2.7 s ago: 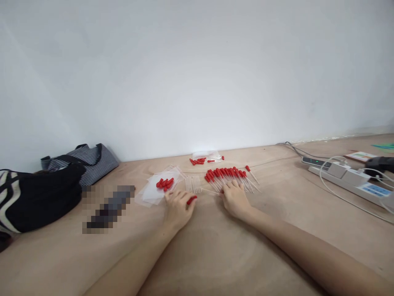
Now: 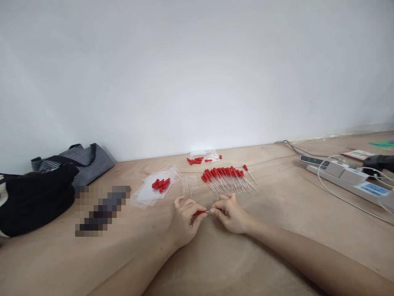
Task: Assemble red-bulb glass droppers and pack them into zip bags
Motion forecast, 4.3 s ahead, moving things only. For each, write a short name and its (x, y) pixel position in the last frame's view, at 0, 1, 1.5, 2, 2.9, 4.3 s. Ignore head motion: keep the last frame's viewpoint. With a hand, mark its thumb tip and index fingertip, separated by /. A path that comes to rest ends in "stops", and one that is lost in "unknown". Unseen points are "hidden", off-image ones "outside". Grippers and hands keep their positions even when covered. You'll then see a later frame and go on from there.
red rubber bulb: (199, 213) (200, 179) stops
clear glass dropper tube: (211, 212) (204, 188) hidden hidden (206, 188) (206, 188)
red rubber bulb: hidden hidden (160, 186) (190, 201) (198, 207) (199, 216)
clear glass dropper tube: hidden hidden hidden (194, 181) (214, 208) (212, 214)
left hand: (204, 213)/(206, 216) (165, 187)/(164, 184) (163, 186)/(161, 187) (184, 202)/(185, 203) (198, 208)/(201, 209) (205, 216)/(205, 219)
right hand: (211, 209)/(213, 220) (206, 188)/(207, 194) (197, 183)/(200, 184) (198, 181)/(199, 184) (219, 208)/(217, 208) (216, 211)/(216, 217)

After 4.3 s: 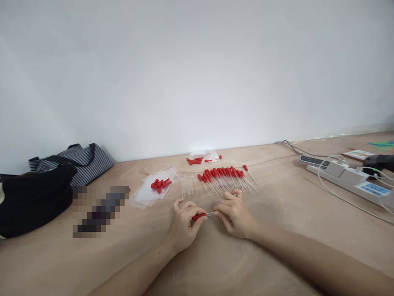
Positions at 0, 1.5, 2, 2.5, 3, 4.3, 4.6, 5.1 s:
red rubber bulb: (199, 216) (240, 164) (245, 169) stops
clear glass dropper tube: (212, 214) (248, 172) (251, 178) stops
red rubber bulb: hidden hidden hidden (159, 188) (161, 191) (199, 205) (200, 206) (199, 213)
clear glass dropper tube: hidden hidden hidden hidden (193, 186) (214, 203) (211, 207) (210, 212)
left hand: (205, 216)/(206, 219) (176, 193)/(176, 190) (173, 193)/(173, 191) (161, 189)/(159, 186) (164, 189)/(162, 192) (199, 207)/(201, 208) (200, 207)/(204, 207) (203, 212)/(205, 216)
right hand: (216, 212)/(217, 217) (249, 177)/(250, 183) (250, 179)/(253, 184) (200, 188)/(202, 189) (201, 185)/(200, 188) (219, 203)/(217, 205) (215, 209)/(215, 212) (216, 210)/(215, 216)

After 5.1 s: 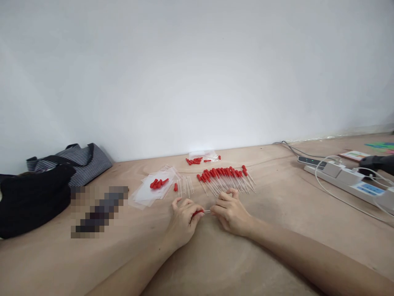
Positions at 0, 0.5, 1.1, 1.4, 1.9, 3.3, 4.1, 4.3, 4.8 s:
red rubber bulb: (198, 213) (199, 218) (194, 207) (196, 209) (194, 208) hidden (195, 177) stops
clear glass dropper tube: (209, 212) (210, 215) (211, 207) (211, 208) (208, 210) hidden (201, 188) stops
red rubber bulb: (176, 187) (176, 187) (176, 187) (176, 187) (176, 187) (172, 187) (204, 212) (201, 208) (199, 207)
clear glass dropper tube: hidden hidden hidden hidden hidden (187, 186) (218, 205) (216, 206) (212, 209)
left hand: (202, 213)/(204, 216) (204, 217)/(206, 220) (200, 209)/(200, 204) (201, 212)/(202, 208) (201, 212)/(202, 207) (170, 190)/(171, 186) (200, 214)/(208, 212) (202, 212)/(205, 212) (201, 208)/(204, 210)
right hand: (215, 210)/(214, 216) (212, 214)/(213, 221) (220, 207)/(220, 210) (218, 210)/(217, 209) (217, 212)/(219, 217) (191, 183)/(194, 184) (226, 206)/(225, 209) (224, 209)/(223, 212) (219, 216)/(220, 218)

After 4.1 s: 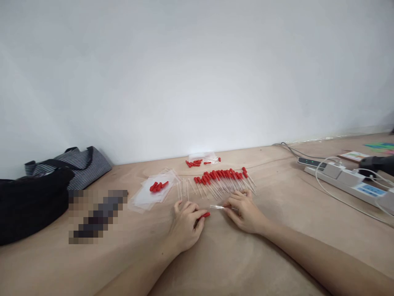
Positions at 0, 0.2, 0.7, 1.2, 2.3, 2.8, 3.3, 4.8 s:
red rubber bulb: (204, 215) (202, 211) (200, 210) (200, 214) (202, 221) (198, 214) (199, 221) (196, 180)
clear glass dropper tube: (219, 207) (217, 209) (212, 212) (212, 213) (214, 218) (213, 212) (214, 218) (200, 189)
left hand: (201, 217)/(209, 215) (202, 215)/(205, 215) (201, 211)/(204, 212) (203, 214)/(205, 218) (208, 220)/(208, 223) (204, 216)/(204, 216) (205, 221)/(205, 225) (158, 191)/(157, 187)
right hand: (227, 209)/(226, 211) (224, 212)/(224, 214) (220, 219)/(221, 221) (226, 212)/(219, 216) (219, 213)/(222, 225) (220, 215)/(220, 215) (222, 215)/(224, 222) (199, 187)/(200, 188)

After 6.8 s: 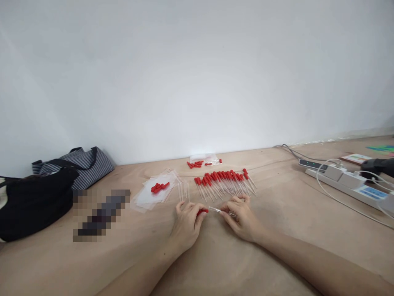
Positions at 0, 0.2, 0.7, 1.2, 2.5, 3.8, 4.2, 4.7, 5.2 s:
red rubber bulb: (203, 211) (202, 209) (203, 218) (203, 221) (195, 211) (193, 181) stops
clear glass dropper tube: (219, 211) (214, 211) (214, 217) (214, 218) (212, 210) hidden hidden (198, 191) (198, 191)
red rubber bulb: hidden hidden hidden hidden hidden (153, 190) (161, 189) (200, 213) (202, 213)
clear glass dropper tube: hidden hidden hidden hidden hidden hidden (185, 190) (223, 211) (222, 210)
left hand: (204, 213)/(206, 214) (203, 211)/(206, 213) (206, 219)/(208, 221) (207, 221)/(210, 225) (201, 211)/(206, 210) (155, 190)/(153, 190) (163, 190)/(164, 190) (196, 215)/(200, 214) (202, 213)/(205, 214)
right hand: (224, 212)/(222, 216) (221, 216)/(220, 220) (224, 217)/(218, 222) (220, 217)/(219, 222) (220, 213)/(216, 213) (189, 190)/(192, 190) (192, 189)/(192, 191) (232, 209)/(234, 212) (224, 209)/(225, 212)

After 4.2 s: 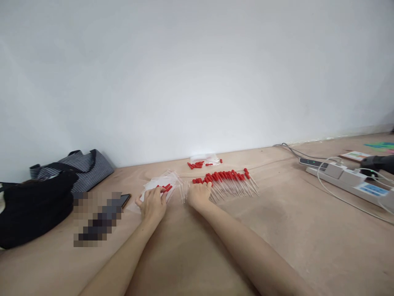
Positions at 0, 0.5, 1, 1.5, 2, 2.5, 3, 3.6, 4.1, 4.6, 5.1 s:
red rubber bulb: (163, 191) (203, 215) (205, 214) (204, 210) (202, 217) (204, 222) (201, 215) (198, 213) (190, 181) (189, 181) hidden
clear glass dropper tube: (187, 192) (226, 211) (225, 211) (217, 210) (214, 217) (215, 219) (214, 213) (212, 214) (193, 191) hidden hidden
left hand: (165, 192)/(165, 192) (199, 217)/(203, 215) (204, 214)/(207, 215) (204, 212)/(207, 214) (206, 216)/(207, 218) (208, 222)/(209, 224) (207, 217)/(207, 218) (199, 212)/(201, 207) (161, 192)/(161, 187) (163, 191)/(163, 189) (163, 193)/(162, 192)
right hand: (194, 190)/(194, 192) (235, 209)/(237, 212) (227, 210)/(227, 213) (222, 211)/(222, 215) (219, 216)/(218, 221) (217, 218)/(218, 223) (216, 213)/(216, 217) (220, 215)/(216, 218) (193, 190)/(194, 194) (188, 189)/(189, 189) (189, 185)/(190, 186)

